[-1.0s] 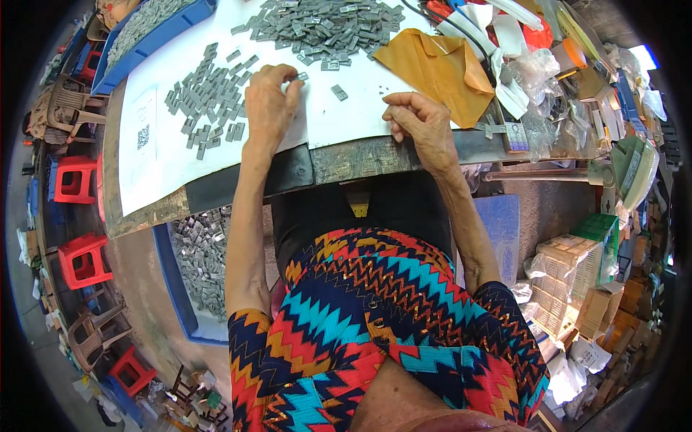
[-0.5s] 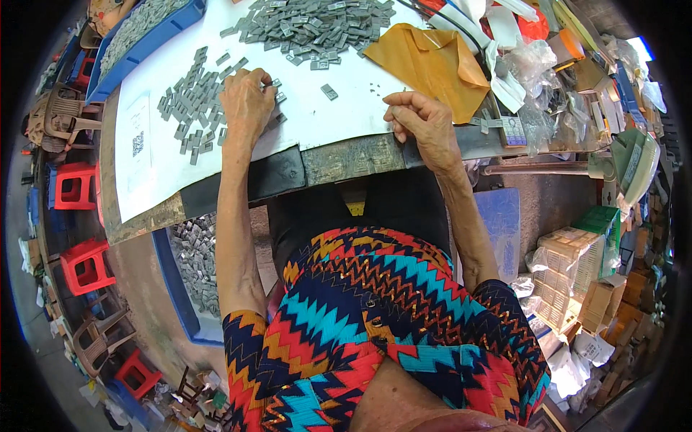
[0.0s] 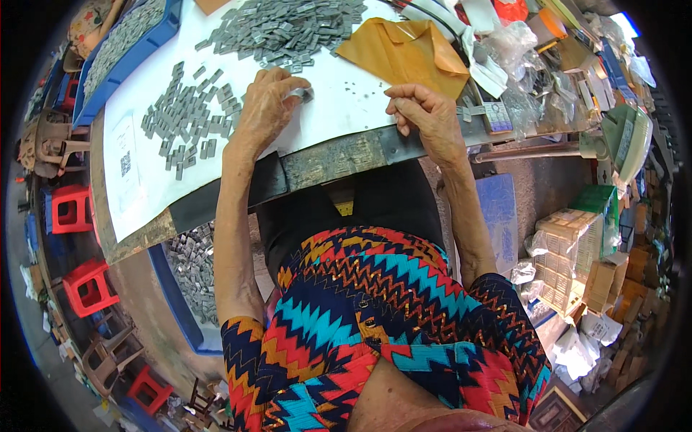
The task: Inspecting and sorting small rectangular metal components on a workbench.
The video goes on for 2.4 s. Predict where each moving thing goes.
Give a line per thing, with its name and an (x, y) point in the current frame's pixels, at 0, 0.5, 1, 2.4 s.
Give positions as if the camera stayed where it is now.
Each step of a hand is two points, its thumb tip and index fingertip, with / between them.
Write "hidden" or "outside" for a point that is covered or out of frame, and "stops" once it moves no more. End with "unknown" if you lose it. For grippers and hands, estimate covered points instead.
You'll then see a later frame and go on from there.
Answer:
small gray rectangular metal plate: (304, 94) (305, 102) (319, 109) (346, 123)
left hand: (292, 100)/(305, 86) (295, 108)/(295, 97) (313, 116)/(314, 104) (339, 131)/(343, 119)
right hand: (399, 101)/(390, 95) (437, 71)/(434, 67) (417, 92)/(421, 90) (432, 66)/(427, 69)

